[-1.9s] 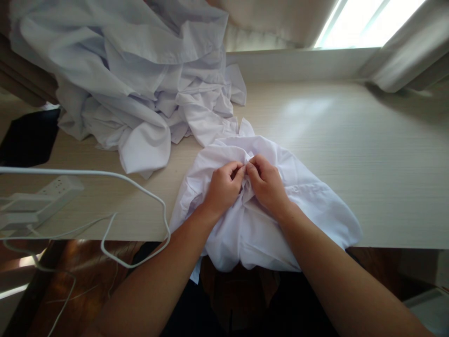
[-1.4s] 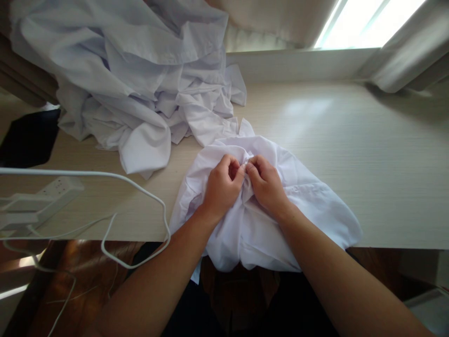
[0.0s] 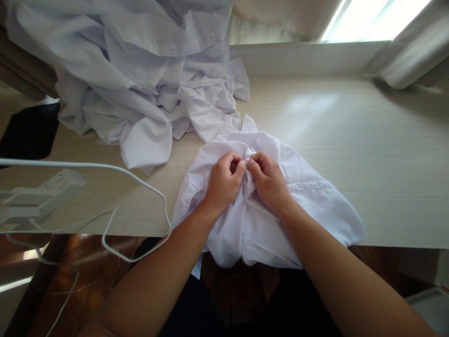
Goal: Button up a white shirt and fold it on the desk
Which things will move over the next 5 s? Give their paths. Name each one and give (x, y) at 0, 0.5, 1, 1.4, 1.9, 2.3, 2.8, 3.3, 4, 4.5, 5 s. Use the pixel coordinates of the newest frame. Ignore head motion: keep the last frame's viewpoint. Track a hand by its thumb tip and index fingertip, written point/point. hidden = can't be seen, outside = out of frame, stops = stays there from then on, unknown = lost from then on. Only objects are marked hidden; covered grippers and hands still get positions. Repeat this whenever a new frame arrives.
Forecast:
left hand: (245, 162)/(244, 167) (245, 162)/(244, 167) (243, 162)/(243, 167) (242, 162)/(242, 166) (241, 161)/(241, 165) (241, 160)/(241, 165) (245, 159)/(244, 161) (246, 158)/(243, 164) (240, 154)/(236, 161) (257, 172)/(246, 183) (256, 168)/(241, 183)
right hand: (250, 161)/(250, 168) (250, 161)/(250, 168) (249, 162)/(249, 168) (249, 162)/(249, 169) (248, 161)/(249, 169) (248, 160)/(248, 169) (249, 158)/(249, 166) (249, 158)/(251, 162) (254, 162)/(262, 160) (274, 148)/(283, 150) (287, 138)/(293, 142)

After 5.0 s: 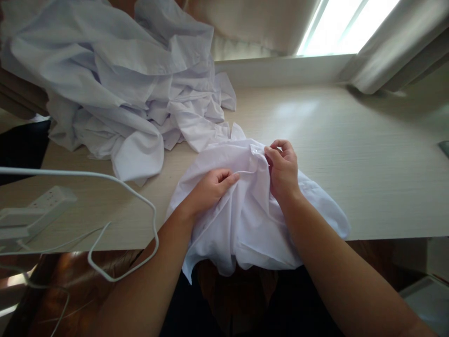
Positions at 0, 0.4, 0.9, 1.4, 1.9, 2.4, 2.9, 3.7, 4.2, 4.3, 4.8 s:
white button-up shirt: (247, 210) (244, 208) (245, 207) (247, 207) (250, 208) (239, 210) (235, 207) (235, 208) (236, 207) stops
left hand: (242, 175)/(229, 189) (230, 164)/(224, 178) (236, 166)/(229, 180) (219, 155)/(214, 171) (216, 154)/(212, 172) (238, 168)/(227, 186) (227, 158)/(220, 178) (229, 159)/(223, 175) (231, 166)/(226, 175) (231, 167)/(227, 174) (230, 164)/(228, 171)
right hand: (268, 146)/(275, 149) (253, 192)/(267, 193) (256, 162)/(249, 164) (290, 182)/(287, 189) (300, 146)/(302, 153) (249, 158)/(252, 165) (243, 188)/(235, 176) (232, 171)/(233, 170) (234, 171)/(234, 169) (235, 170)/(234, 168) (237, 167)/(233, 168)

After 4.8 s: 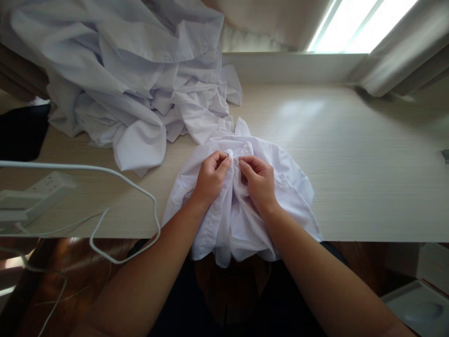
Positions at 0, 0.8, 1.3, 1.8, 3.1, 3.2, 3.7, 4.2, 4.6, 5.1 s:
right hand: (240, 162)/(236, 163) (236, 162)/(238, 161) (234, 163)/(235, 159) (231, 164)/(233, 161) (240, 162)/(238, 160) (240, 162)/(238, 160) (240, 161)/(240, 162) (238, 163)/(239, 162) (237, 164)/(239, 162) (235, 166)/(237, 166)

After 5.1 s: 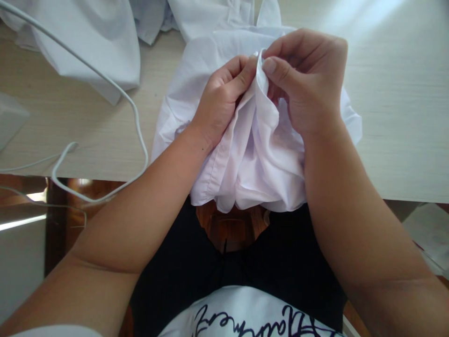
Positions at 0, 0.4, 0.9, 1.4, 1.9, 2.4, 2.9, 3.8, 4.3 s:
left hand: (260, 64)/(255, 77) (259, 69)/(252, 82) (260, 70)/(263, 83) (268, 73)/(264, 87) (268, 73)/(261, 87) (265, 71)/(261, 87) (266, 70)/(261, 87) (265, 74)/(256, 89) (274, 69)/(253, 91)
right hand: (261, 59)/(264, 61) (269, 60)/(256, 78) (266, 64)/(264, 69) (269, 66)/(270, 67) (269, 70)/(269, 66) (269, 70)/(267, 66) (269, 74)/(268, 67) (269, 78)/(268, 72) (268, 81)/(267, 69)

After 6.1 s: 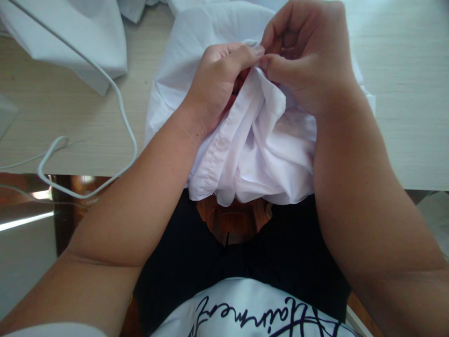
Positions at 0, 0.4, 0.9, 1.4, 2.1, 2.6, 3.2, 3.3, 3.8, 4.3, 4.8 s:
white button-up shirt: (257, 109) (256, 109) (256, 108) (255, 108) (256, 109) (257, 108) (263, 106) (264, 105) (261, 108) (265, 108) (270, 106)
left hand: (263, 54)/(256, 68) (258, 59)/(253, 68) (258, 55)/(261, 67) (257, 56)/(254, 70) (260, 33)/(249, 55) (263, 11)/(265, 38) outside/(264, 25) outside/(264, 25) outside/(253, 27) outside/(248, 60) (274, 47)/(248, 84)
right hand: (263, 68)/(263, 50) (262, 66)/(263, 49) (262, 62)/(259, 53) (266, 59)/(260, 51) (260, 54)/(269, 71) (274, 7)/(279, 48) outside/(283, 32) outside/(285, 32) outside/(291, 29) outside/(305, 11) outside

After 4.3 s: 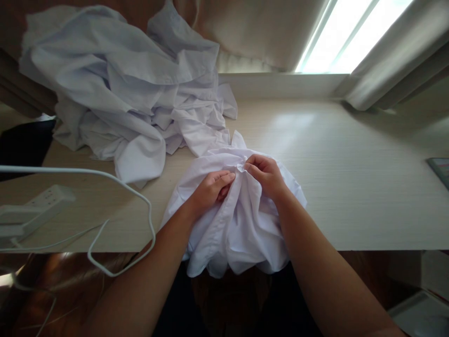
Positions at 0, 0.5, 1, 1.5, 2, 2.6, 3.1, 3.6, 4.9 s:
left hand: (236, 177)/(227, 190) (236, 192)/(228, 200) (222, 168)/(227, 168) (216, 160)/(221, 168) (242, 173)/(242, 180) (236, 174)/(232, 176) stops
right hand: (245, 166)/(248, 172) (255, 157)/(256, 166) (258, 210)/(257, 199) (268, 162)/(279, 182) (261, 170)/(263, 182) (240, 174)/(242, 181) (241, 173)/(242, 179) (240, 172)/(242, 179) (238, 177)/(236, 173)

